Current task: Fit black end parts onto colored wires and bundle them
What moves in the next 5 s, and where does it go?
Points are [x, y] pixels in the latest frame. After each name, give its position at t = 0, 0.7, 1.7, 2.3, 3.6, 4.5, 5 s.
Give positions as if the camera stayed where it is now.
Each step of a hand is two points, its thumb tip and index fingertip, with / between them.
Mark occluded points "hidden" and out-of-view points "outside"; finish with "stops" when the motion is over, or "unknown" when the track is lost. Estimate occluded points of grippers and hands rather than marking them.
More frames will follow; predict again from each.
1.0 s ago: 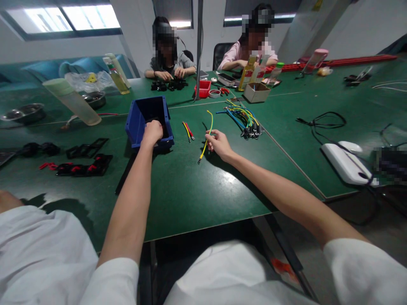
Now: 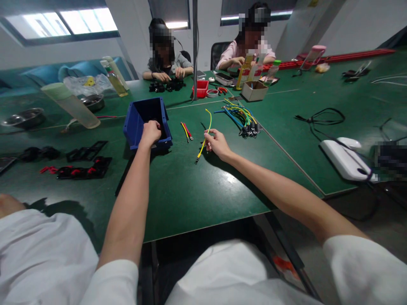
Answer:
long yellow-green wire: [207, 134] [211, 132] [212, 124] [211, 121] [210, 122] [213, 121] [220, 120]
black tube sleeve: hidden hidden hidden hidden [153, 125] [187, 138] [187, 140]
left hand: [158, 133]/[161, 130] [158, 135]/[160, 130] [159, 131]/[160, 128] [154, 124]/[154, 121] [152, 126]/[154, 122] [187, 142]/[190, 139] [189, 142]/[190, 140]
right hand: [203, 134]/[204, 134] [208, 131]/[209, 130] [206, 130]/[210, 121] [202, 138]/[208, 122] [208, 129]/[204, 130] [204, 133]/[205, 127] [206, 134]/[211, 133]

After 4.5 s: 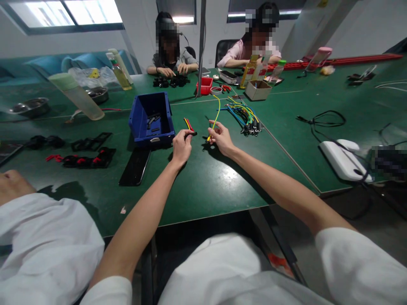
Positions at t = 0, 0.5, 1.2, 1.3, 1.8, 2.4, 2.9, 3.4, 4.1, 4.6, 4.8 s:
long yellow-green wire: [217, 117] [223, 116] [229, 116] [230, 116] [236, 119] stops
black tube sleeve: [190, 133] [190, 134] [193, 137] [193, 137] [191, 136] [193, 137] [194, 137] stops
left hand: [190, 136]/[194, 134] [192, 137]/[193, 135] [195, 140]/[195, 137] [194, 140]/[195, 137] [194, 139]/[194, 136] [195, 140]/[195, 137] [196, 141]/[196, 138] [198, 141]/[198, 138] [198, 146]/[199, 138] stops
right hand: [207, 129]/[208, 123] [209, 129]/[214, 129] stops

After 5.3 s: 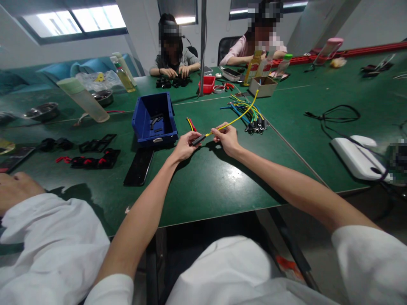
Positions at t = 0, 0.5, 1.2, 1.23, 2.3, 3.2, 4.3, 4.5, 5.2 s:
long yellow-green wire: [240, 118] [237, 118] [234, 118] [234, 118] [230, 119] [228, 120] [231, 121] stops
right hand: [211, 129]/[217, 130] [210, 130]/[216, 131] [208, 132]/[215, 132] [208, 132]/[215, 132] [209, 134]/[217, 130] stops

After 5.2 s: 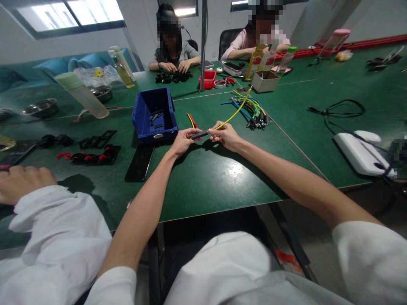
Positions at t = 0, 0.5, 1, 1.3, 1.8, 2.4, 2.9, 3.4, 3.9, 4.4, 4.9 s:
left hand: [198, 143]/[202, 133] [198, 143]/[203, 133] [197, 144]/[203, 133] [197, 144]/[203, 133] [198, 144]/[203, 133] [198, 145]/[204, 133] [197, 144]/[204, 133] [203, 137]/[206, 136] [205, 134]/[205, 138] [202, 131]/[203, 138] [201, 131]/[202, 138]

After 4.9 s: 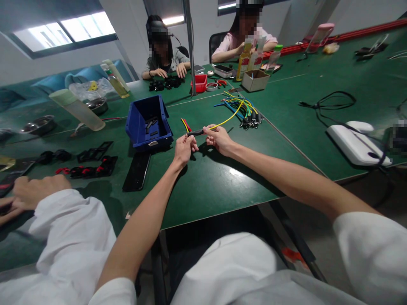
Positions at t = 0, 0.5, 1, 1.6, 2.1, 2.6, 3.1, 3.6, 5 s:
long yellow-green wire: [224, 122] [220, 120] [214, 113] [212, 112] [219, 110] [216, 111] [219, 104] [224, 101] [244, 99]
black tube sleeve: [197, 133] [203, 139] [203, 140] [204, 140] [209, 138] [217, 140] [224, 134] [227, 131] [246, 120]
left hand: [194, 135]/[195, 142] [203, 141]/[204, 149] [205, 144]/[206, 152] [205, 147]/[201, 149] [194, 143]/[190, 135] [193, 143]/[190, 139] [192, 143]/[191, 139] [191, 143]/[190, 141] [188, 143]/[191, 142]
right hand: [203, 128]/[206, 130] [202, 131]/[207, 126] [202, 132]/[206, 120] [204, 133]/[207, 117] [209, 130]/[211, 118] [216, 133]/[216, 118] [222, 128]/[221, 111] [226, 124]/[225, 109] [247, 111]/[247, 105]

